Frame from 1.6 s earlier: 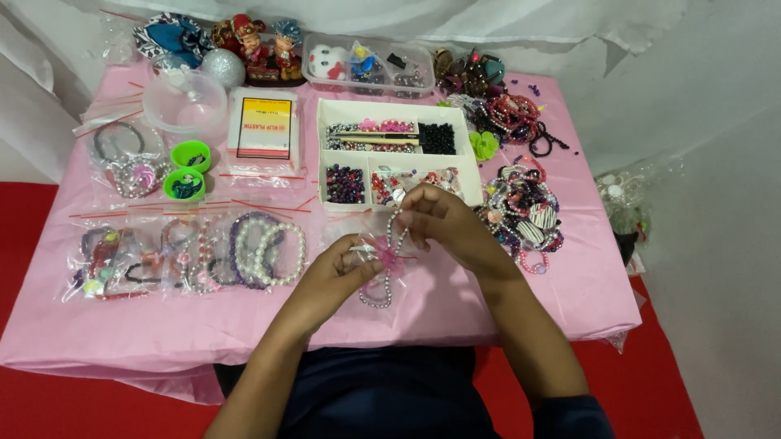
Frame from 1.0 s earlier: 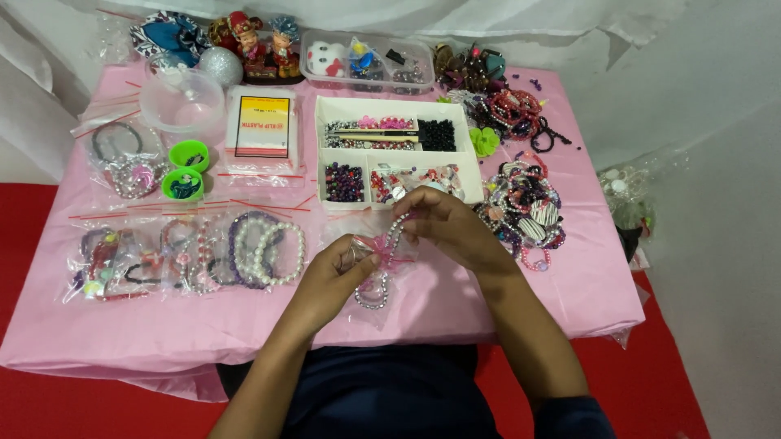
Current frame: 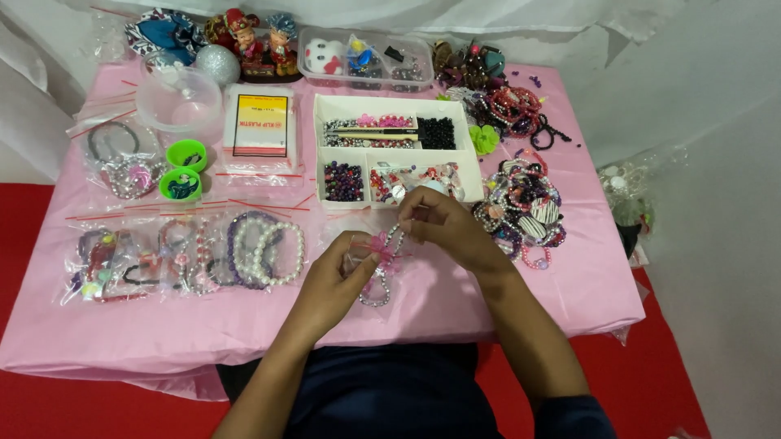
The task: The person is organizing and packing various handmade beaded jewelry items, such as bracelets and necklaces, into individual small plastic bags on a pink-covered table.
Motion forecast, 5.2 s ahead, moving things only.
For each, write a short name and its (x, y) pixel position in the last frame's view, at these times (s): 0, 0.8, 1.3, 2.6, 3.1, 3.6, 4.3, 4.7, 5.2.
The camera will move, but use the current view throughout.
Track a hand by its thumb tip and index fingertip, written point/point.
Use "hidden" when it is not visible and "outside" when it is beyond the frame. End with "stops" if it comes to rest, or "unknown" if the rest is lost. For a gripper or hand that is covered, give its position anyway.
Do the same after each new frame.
silver bead necklace with pink flowers: (381, 259) (380, 256) (386, 274) (379, 277) (373, 270) (367, 265) (379, 258) (375, 261) (379, 240)
clear zip bag with red strip: (375, 278) (372, 282) (383, 284) (378, 279) (372, 272) (367, 265) (379, 258) (377, 257) (380, 240)
left hand: (379, 259)/(379, 247) (383, 254)/(377, 248) (386, 256)/(392, 261) (373, 250)/(381, 245) (363, 242)/(373, 236) (354, 230)/(366, 229) (371, 248)/(374, 247) (365, 240)/(375, 238) (368, 247)/(364, 227)
right hand: (402, 228)/(403, 219) (385, 245)/(381, 233) (388, 248)/(384, 240) (391, 243)/(386, 236) (395, 234)/(385, 226) (386, 256)/(376, 232) (397, 227)/(397, 224) (397, 235)/(397, 227) (406, 217)/(393, 221)

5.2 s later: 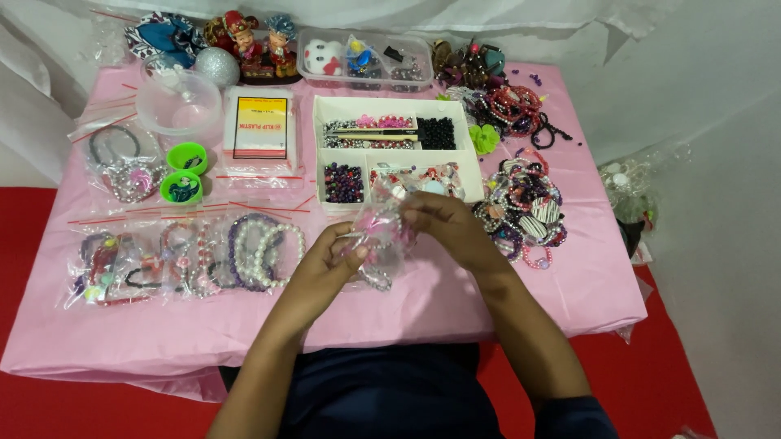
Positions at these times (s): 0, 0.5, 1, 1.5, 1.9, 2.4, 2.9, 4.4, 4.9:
silver bead necklace with pink flowers: (378, 240) (379, 235) (377, 239) (384, 255) (391, 268) (382, 258) (378, 254) (380, 236) (377, 258)
clear zip bag with red strip: (379, 240) (382, 232) (378, 237) (384, 253) (389, 263) (379, 255) (377, 250) (381, 232) (376, 248)
left hand: (367, 247)/(363, 227) (365, 250)/(364, 235) (356, 239)/(356, 229) (370, 260)/(371, 256) (385, 278)/(381, 271) (376, 254)/(376, 254) (380, 248)/(378, 241) (353, 242)/(352, 228) (356, 223)/(357, 218)
right hand: (405, 217)/(393, 221) (419, 204)/(413, 201) (401, 226)/(398, 213) (397, 230)/(396, 219) (395, 238)/(392, 217) (393, 240)/(386, 219) (394, 227)/(388, 221) (422, 196)/(412, 201) (397, 218)/(388, 224)

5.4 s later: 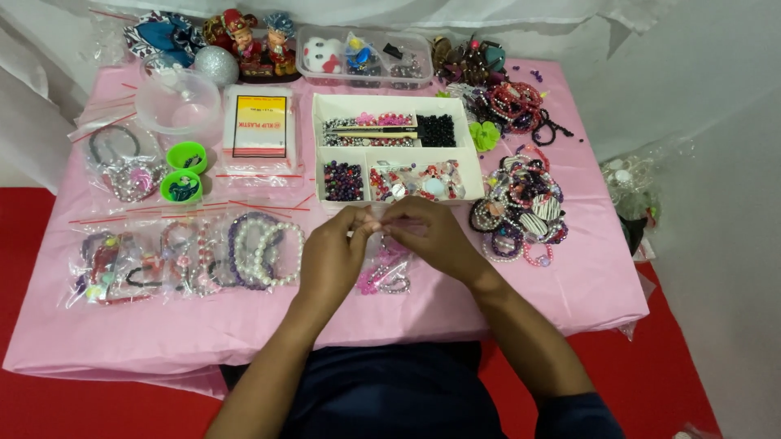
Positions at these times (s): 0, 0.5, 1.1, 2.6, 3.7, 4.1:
silver bead necklace with pink flowers: (384, 265) (379, 259) (370, 254) (370, 230) (383, 233) (384, 250)
clear zip bag with red strip: (382, 256) (379, 250) (371, 245) (375, 228) (380, 232) (382, 244)
left hand: (377, 224)/(372, 224) (370, 215)/(366, 217) (354, 218)/(346, 212) (362, 238)/(363, 238) (366, 246)/(357, 219) (365, 252)/(373, 246)
right hand: (383, 230)/(379, 220) (395, 224)/(394, 223) (400, 216)/(402, 227) (394, 220)/(386, 201) (402, 206)/(392, 201) (390, 222)/(377, 200)

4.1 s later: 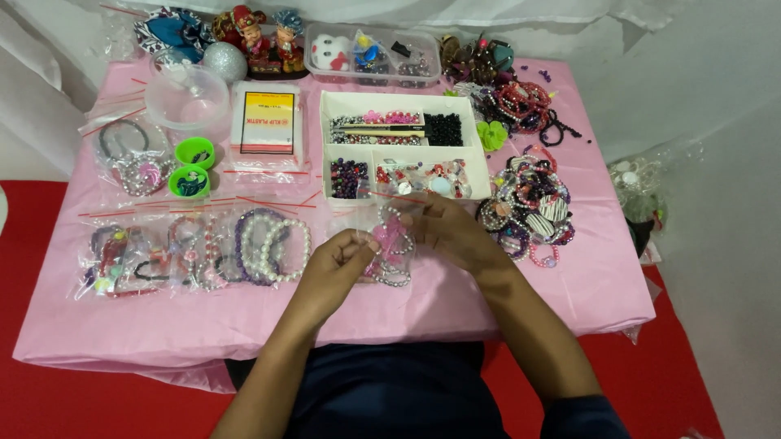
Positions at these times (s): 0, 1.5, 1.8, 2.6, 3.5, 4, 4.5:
silver bead necklace with pink flowers: (389, 248) (277, 255) (287, 245) stops
clear zip bag with red strip: (387, 241) (268, 246) (284, 238) stops
clear zip bag with red strip: hidden (353, 260) (353, 260) (384, 254) (412, 256) (391, 285) (410, 283)
left hand: (370, 249)/(378, 244) (271, 266)/(243, 246) (271, 263)/(254, 251) (370, 283)/(362, 244) (378, 270)/(381, 268) (386, 269)/(369, 279) (367, 291)/(376, 271)
right hand: (396, 220)/(383, 197) (299, 208)/(296, 185) (369, 276)/(367, 237) (409, 248)/(407, 239) (456, 233)/(448, 235) (383, 305)/(388, 272) (422, 285)/(414, 288)

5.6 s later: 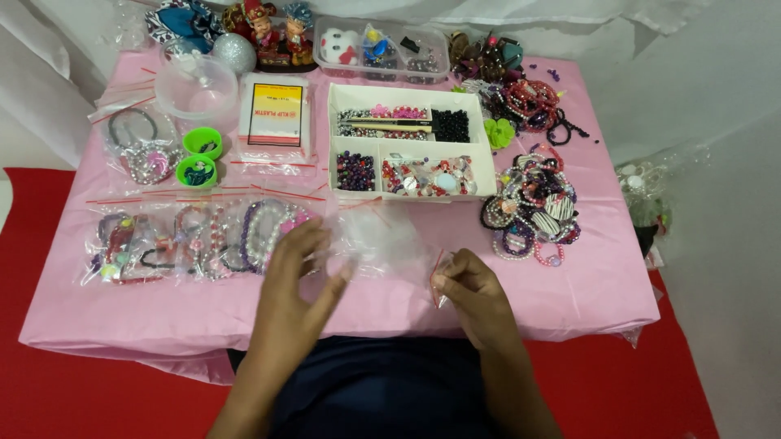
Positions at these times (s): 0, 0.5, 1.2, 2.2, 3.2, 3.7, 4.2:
clear zip bag with red strip: (442, 280) (402, 298) (404, 296) (400, 259) (408, 270) (408, 298) (395, 280)
left hand: (348, 272)/(330, 236) (414, 309)/(406, 253) (432, 324)/(414, 245) (404, 335)/(334, 218) (365, 272)/(336, 225) (417, 343)/(419, 272) (405, 299)/(399, 254)
right hand: (438, 280)/(450, 282) (411, 291)/(407, 302) (402, 290)/(404, 297) (418, 287)/(417, 243) (425, 298)/(409, 254) (422, 301)/(415, 310) (420, 285)/(404, 274)

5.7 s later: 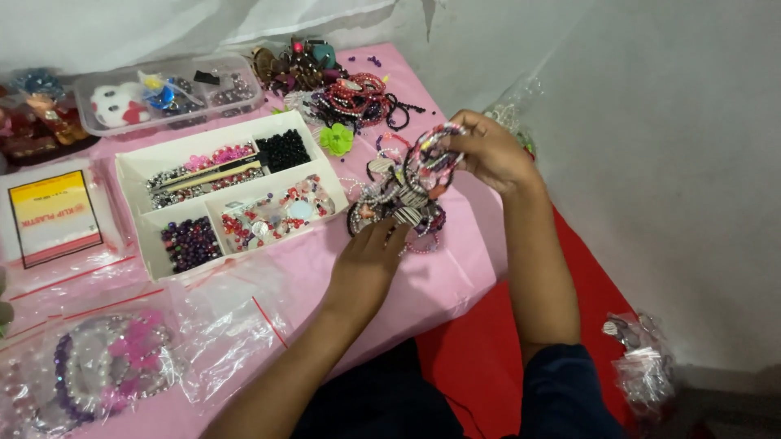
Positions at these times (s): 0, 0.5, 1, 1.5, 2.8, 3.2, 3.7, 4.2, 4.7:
bunch of colorful beaded bracelets: (434, 151) (485, 91) (465, 132) (387, 168) (379, 173) stops
black bead necklace with striped discs: (406, 201) (406, 201) (406, 201) (406, 201) (427, 143) (418, 140) (405, 177) (392, 209) (414, 211)
clear bead strand with round charm: hidden hidden (375, 202) hidden (397, 227) (390, 211) (381, 220) (375, 219) (414, 170)
left hand: (396, 250)/(404, 228) (372, 254)/(387, 235) (363, 216)/(362, 212) (395, 247)/(396, 245) (381, 247)/(381, 229) (376, 242)/(381, 237) (369, 219)/(371, 216) (366, 217)/(363, 213) (369, 221)/(372, 215)
right hand: (441, 138)/(445, 132) (505, 74)/(513, 63) (474, 113)/(485, 104) (397, 145)/(399, 143) (448, 112)/(434, 110) (442, 102)/(433, 107) (426, 160)/(416, 153) (376, 230)/(371, 217) (446, 115)/(442, 123)

